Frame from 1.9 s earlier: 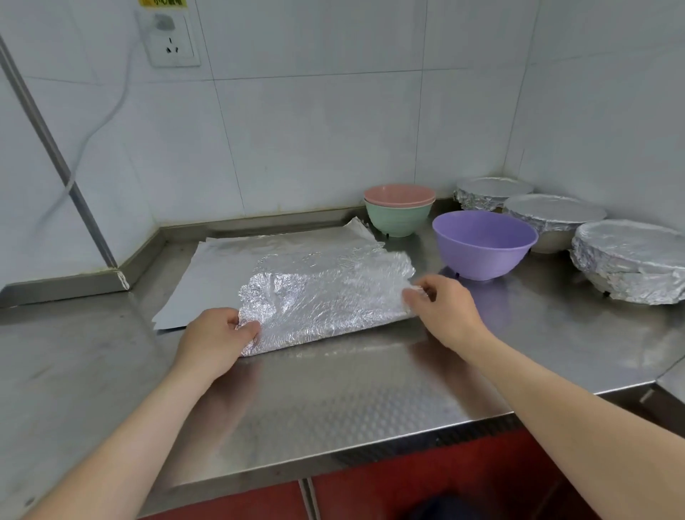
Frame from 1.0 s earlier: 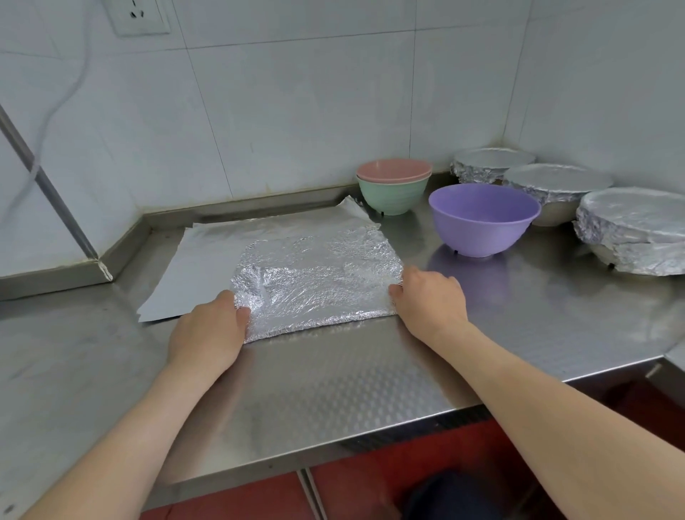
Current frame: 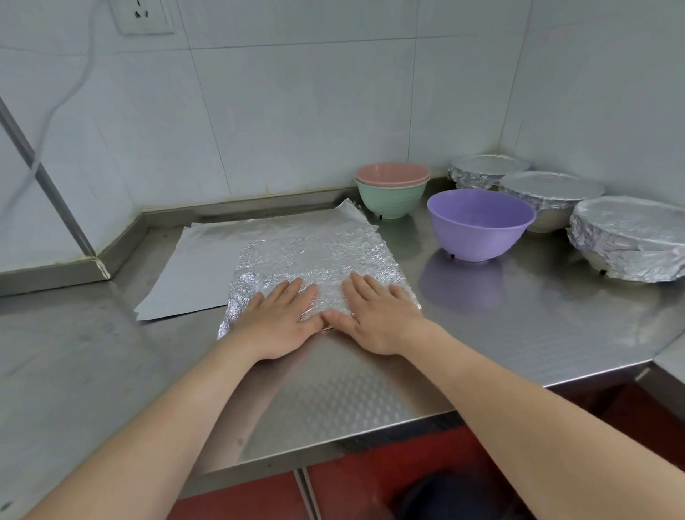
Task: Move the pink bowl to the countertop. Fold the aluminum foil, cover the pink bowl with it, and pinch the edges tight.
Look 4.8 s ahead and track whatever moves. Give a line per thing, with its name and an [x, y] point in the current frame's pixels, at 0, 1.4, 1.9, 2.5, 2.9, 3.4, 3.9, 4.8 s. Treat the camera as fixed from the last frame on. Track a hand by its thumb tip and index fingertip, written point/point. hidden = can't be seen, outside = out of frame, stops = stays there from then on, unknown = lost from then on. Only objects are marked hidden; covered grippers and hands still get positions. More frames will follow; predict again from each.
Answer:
crinkled aluminum foil sheet: [318, 279] [313, 273] [316, 271] [313, 274] [327, 152] [407, 29] [431, 133] [446, 232]
purple plastic bowl: [481, 223] [481, 223] [481, 223] [464, 226] [452, 244] [456, 261] [465, 276] [460, 281]
left hand: [324, 314]/[318, 282] [343, 308]/[345, 282] [366, 322]/[353, 276] [351, 297]/[360, 288] [252, 145]/[265, 133] [343, 85]/[343, 91] [379, 181]/[373, 164] [450, 297]/[456, 288]
right hand: [326, 310]/[344, 277] [356, 303]/[360, 299] [440, 247]/[437, 205] [467, 244]/[467, 249] [459, 269]/[462, 279] [464, 288]/[459, 297] [506, 260]/[545, 162] [535, 271]/[521, 261]

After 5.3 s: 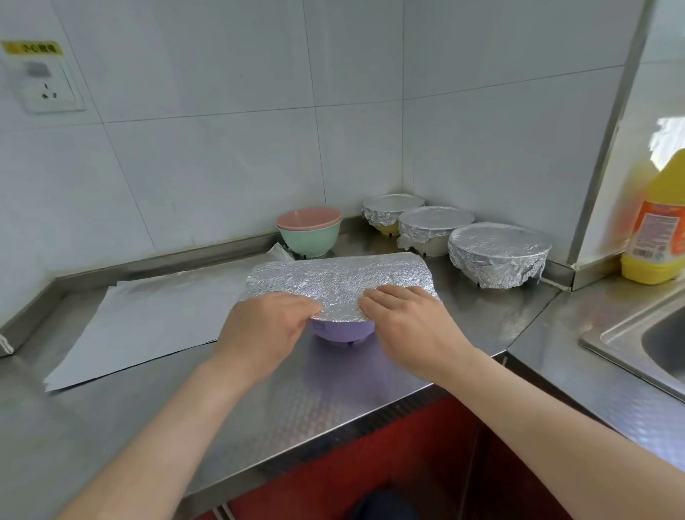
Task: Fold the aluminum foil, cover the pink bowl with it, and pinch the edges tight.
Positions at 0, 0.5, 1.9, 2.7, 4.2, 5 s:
crinkled aluminum foil sheet: [340, 284] [340, 288] [342, 281] [353, 299] [354, 302] [362, 297]
left hand: [303, 316]/[319, 315] [300, 321]/[312, 320] [334, 307]/[333, 310] [351, 321]/[352, 315] [353, 331]/[350, 330] [341, 329]/[341, 321]
right hand: [386, 319]/[369, 312] [391, 307]/[376, 311] [349, 304]/[348, 299] [368, 307]/[363, 306] [357, 334]/[355, 329] [337, 323]/[338, 315]

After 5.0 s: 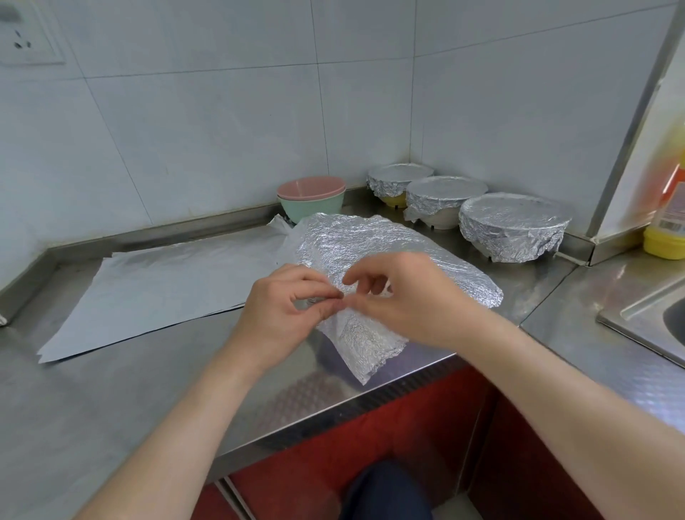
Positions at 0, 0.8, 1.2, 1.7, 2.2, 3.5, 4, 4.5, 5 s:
crinkled aluminum foil sheet: [369, 268] [385, 266] [389, 267] [383, 267] [396, 264] [398, 278] [402, 265] [400, 287] [410, 275]
left hand: [346, 302]/[346, 294] [368, 309]/[366, 294] [353, 315]/[353, 300] [371, 312]/[375, 306] [349, 310]/[358, 302] [381, 300]/[382, 293] [375, 300]/[375, 300] [379, 307]/[374, 301] [357, 302]/[359, 305]
right hand: [342, 296]/[343, 287] [373, 314]/[374, 308] [352, 312]/[355, 308] [378, 315]/[376, 305] [357, 321]/[357, 309] [386, 297]/[380, 297] [390, 316]/[390, 307] [381, 290]/[375, 291] [394, 325]/[392, 317]

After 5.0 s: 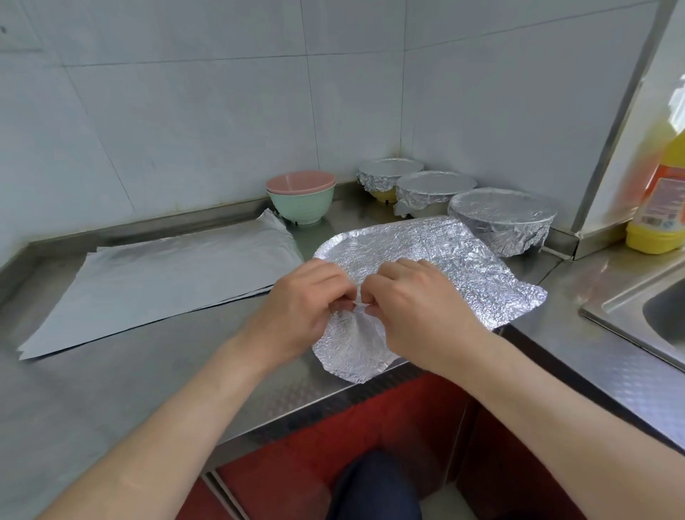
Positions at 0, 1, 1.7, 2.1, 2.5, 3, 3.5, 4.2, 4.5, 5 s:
crinkled aluminum foil sheet: [396, 268] [366, 281] [353, 293] [354, 288] [359, 275] [346, 301] [344, 293] [340, 299] [337, 296] [342, 284]
left hand: [344, 295]/[346, 298] [342, 313]/[338, 304] [314, 299]/[319, 293] [340, 309]/[342, 298] [331, 296]/[333, 300] [319, 301]/[319, 291] [339, 301]/[338, 299] [328, 296]/[330, 285] [341, 308]/[340, 298] [326, 296]/[334, 300]
right hand: [380, 319]/[378, 311] [343, 312]/[350, 312] [352, 288]/[356, 299] [340, 309]/[339, 307] [360, 310]/[357, 309] [344, 304]/[341, 307] [344, 313]/[348, 308] [343, 272]/[331, 275] [335, 313]/[332, 304] [356, 316]/[356, 314]

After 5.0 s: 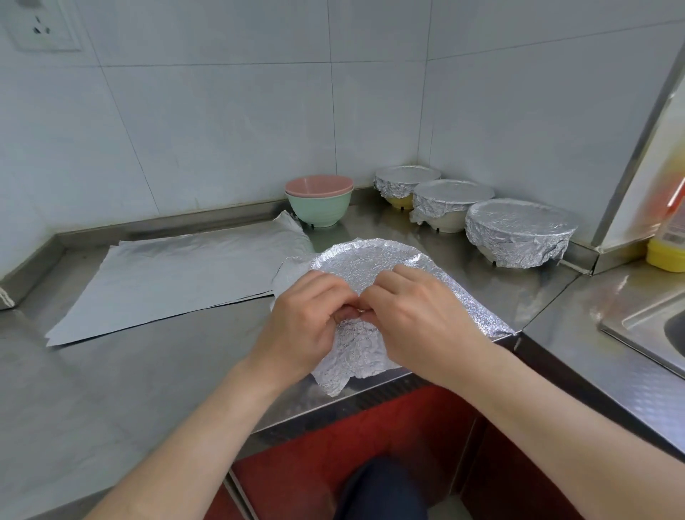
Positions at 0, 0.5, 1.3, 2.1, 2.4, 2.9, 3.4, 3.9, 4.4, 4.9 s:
crinkled aluminum foil sheet: [364, 287] [361, 308] [361, 291] [367, 301] [366, 294] [366, 286] [367, 295] [371, 286] stops
left hand: [348, 298]/[355, 302] [336, 308]/[340, 301] [367, 320]/[363, 310] [366, 316]/[362, 309] [370, 323]/[370, 315] [334, 307]/[342, 316] [361, 328]/[361, 320] [340, 306]/[352, 312] [370, 327]/[365, 316] [365, 317]/[359, 316]
right hand: [376, 320]/[377, 318] [370, 290]/[363, 293] [371, 333]/[372, 322] [361, 321]/[365, 321] [366, 335]/[367, 322] [345, 328]/[354, 314] [361, 328]/[366, 326] [375, 341]/[376, 335] [369, 330]/[377, 326] [364, 340]/[376, 335]

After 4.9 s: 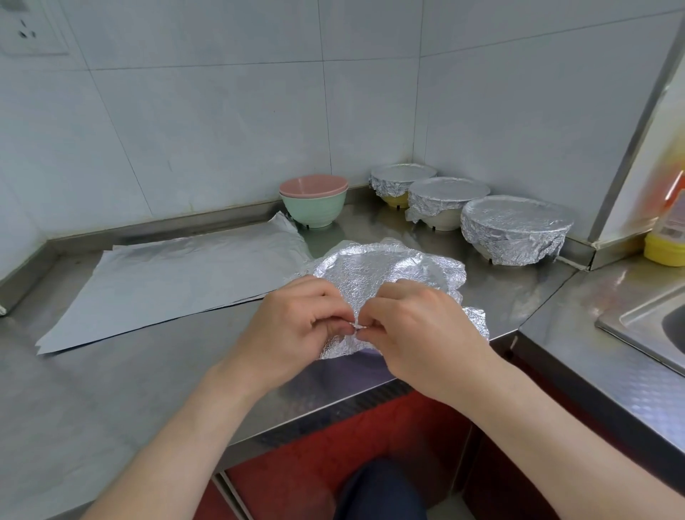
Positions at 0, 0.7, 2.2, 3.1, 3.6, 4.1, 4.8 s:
crinkled aluminum foil sheet: [366, 289] [374, 299] [382, 296] [382, 281] [372, 277] [365, 276] [365, 268]
left hand: [356, 320]/[350, 319] [374, 322]/[368, 320] [418, 325]/[409, 281] [441, 313]/[430, 317] [446, 302]/[434, 309] [447, 294]/[434, 303] [434, 305]/[440, 284]
right hand: [357, 342]/[368, 337] [386, 329]/[386, 326] [421, 266]/[405, 267] [450, 307]/[448, 293] [448, 294]/[443, 283] [440, 303]/[425, 288] [442, 286]/[428, 261]

